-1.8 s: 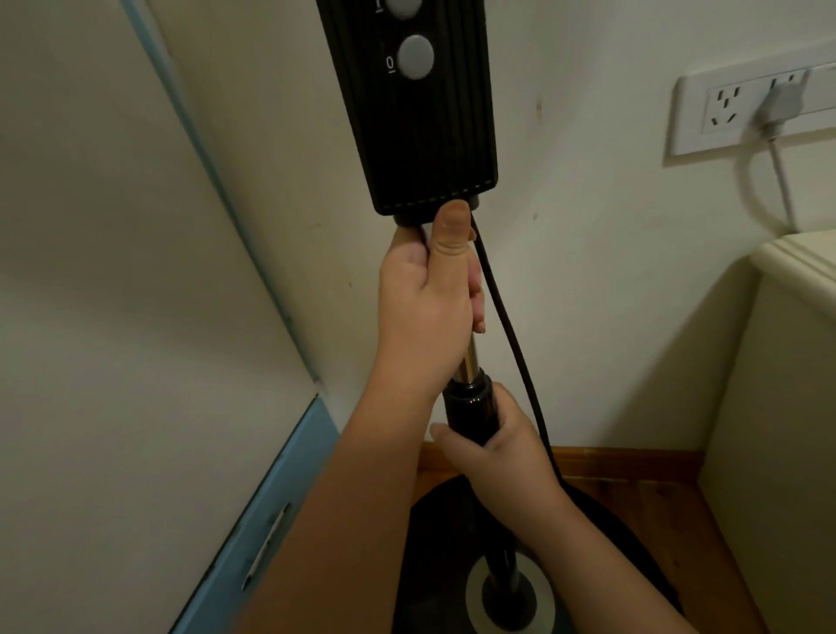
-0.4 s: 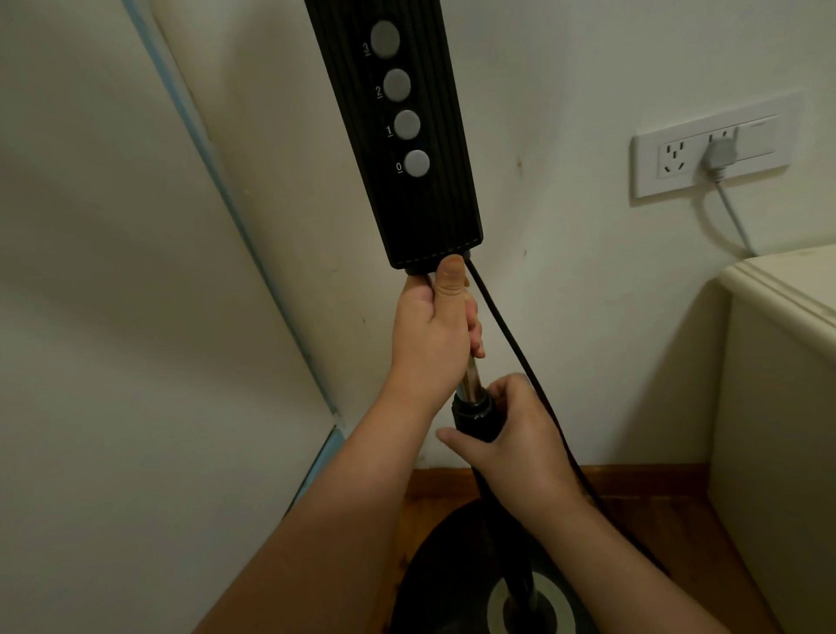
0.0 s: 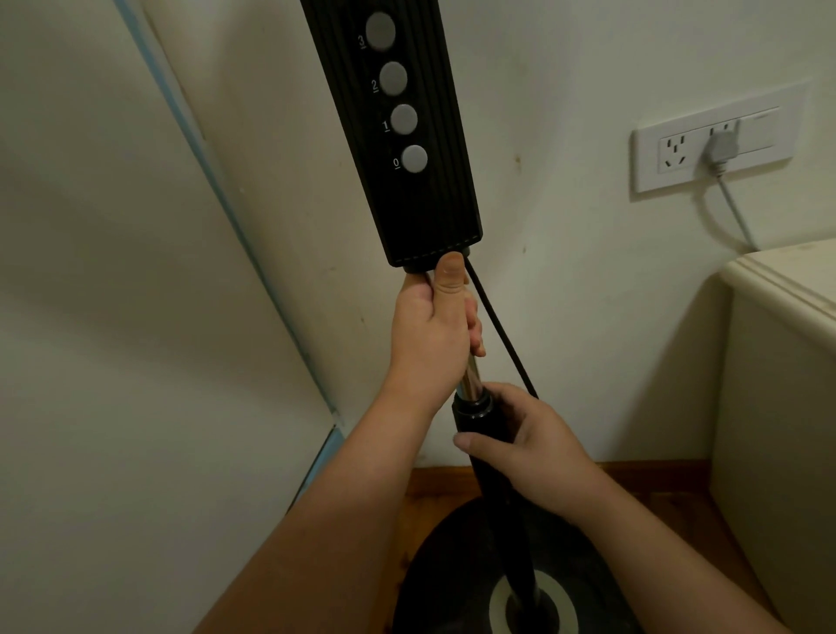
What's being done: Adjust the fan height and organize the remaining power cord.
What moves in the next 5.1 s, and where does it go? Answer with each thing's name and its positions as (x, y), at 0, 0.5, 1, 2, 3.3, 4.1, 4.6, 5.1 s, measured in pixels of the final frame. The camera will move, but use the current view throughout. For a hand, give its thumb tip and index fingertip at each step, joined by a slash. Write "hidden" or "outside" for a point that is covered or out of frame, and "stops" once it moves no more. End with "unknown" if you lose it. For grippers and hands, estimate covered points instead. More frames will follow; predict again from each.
left hand: (455, 248)/(470, 277) (455, 249)/(470, 272) (457, 249)/(468, 271) (458, 250)/(471, 278) (471, 224)/(451, 224) stops
right hand: (455, 436)/(461, 390) (457, 450)/(458, 404) (459, 445)/(456, 401) (444, 444)/(470, 409) (443, 423)/(457, 414) (437, 418)/(453, 412) (434, 426)/(451, 415) (433, 413)/(455, 407)

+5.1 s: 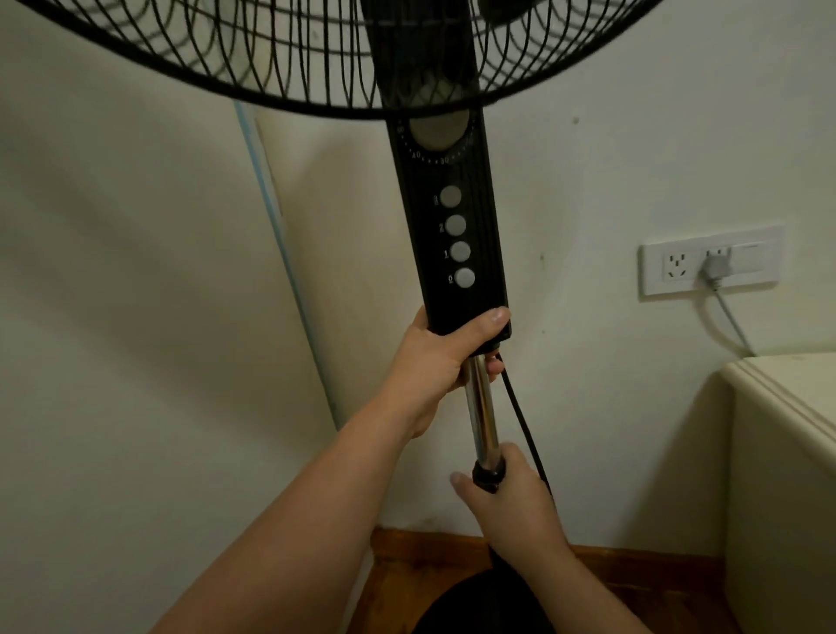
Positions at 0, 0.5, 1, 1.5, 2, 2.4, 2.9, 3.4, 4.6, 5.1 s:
black pedestal fan: (466, 301) (468, 298) (465, 283) (464, 282) (466, 290) (468, 290) (474, 297) (467, 299) (459, 302) (399, 61)
black power cord with plug: (529, 441) (529, 441) (529, 441) (529, 441) (529, 441) (529, 441) (529, 441) (529, 441) (517, 459) (546, 481)
left hand: (508, 320)/(485, 311) (426, 184)/(447, 206) (424, 151)/(453, 191) (418, 153)/(454, 189) (412, 158)/(453, 189) (412, 182)/(460, 214) (424, 190)/(457, 212) (531, 504)/(512, 466) (527, 506)/(500, 477) (522, 591)/(519, 601)
right hand: (456, 473)/(476, 470) (508, 218)/(508, 211) (453, 239)/(461, 228) (450, 239)/(459, 232) (482, 235)/(458, 231) (481, 238)/(456, 230) (514, 347)/(496, 344) (496, 547)/(487, 494) (508, 560)/(497, 550) (538, 513)/(535, 523)

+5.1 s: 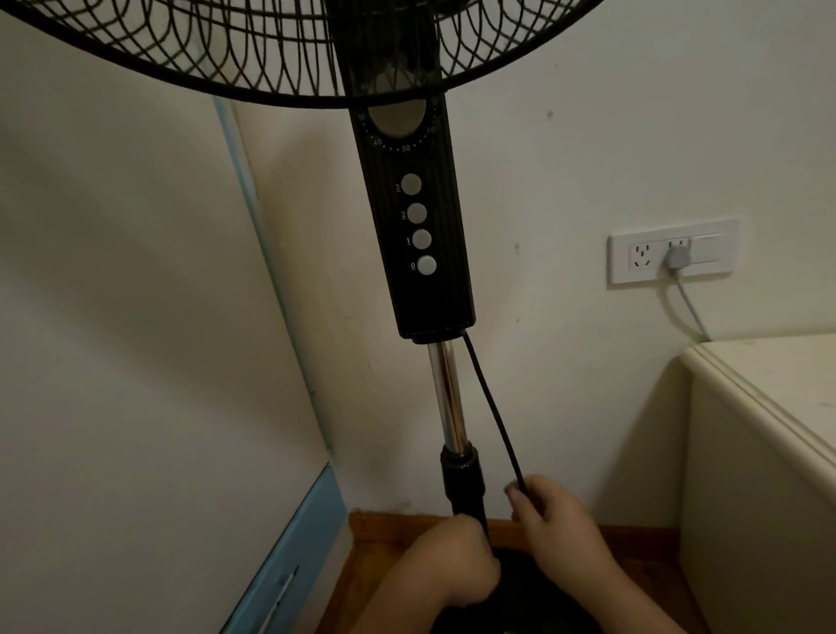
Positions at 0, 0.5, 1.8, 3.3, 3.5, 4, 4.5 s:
black power cord with plug: (509, 451) (565, 431) hidden hidden hidden hidden hidden
left hand: (491, 563)/(488, 572) (553, 456)/(573, 460) outside unknown
right hand: (508, 490)/(505, 499) (549, 496)/(540, 494) unknown

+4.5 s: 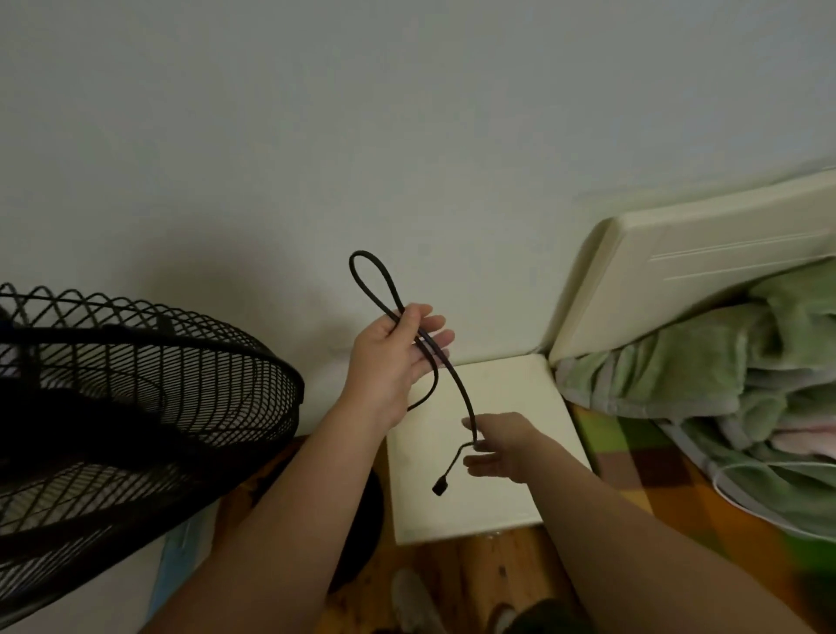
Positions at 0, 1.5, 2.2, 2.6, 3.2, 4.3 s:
black power cord with plug: (421, 337) (481, 360) (470, 417) (469, 433) stops
left hand: (414, 310)/(430, 313) (484, 351)/(499, 363) (481, 404)/(489, 414) (470, 447)/(468, 442) (443, 420)/(443, 420) (439, 434)/(436, 431)
right hand: (460, 429)/(467, 438) (487, 314)/(477, 308) (478, 378)/(474, 382) (475, 397)/(474, 396) (467, 390)/(475, 393) (487, 407)/(489, 410)

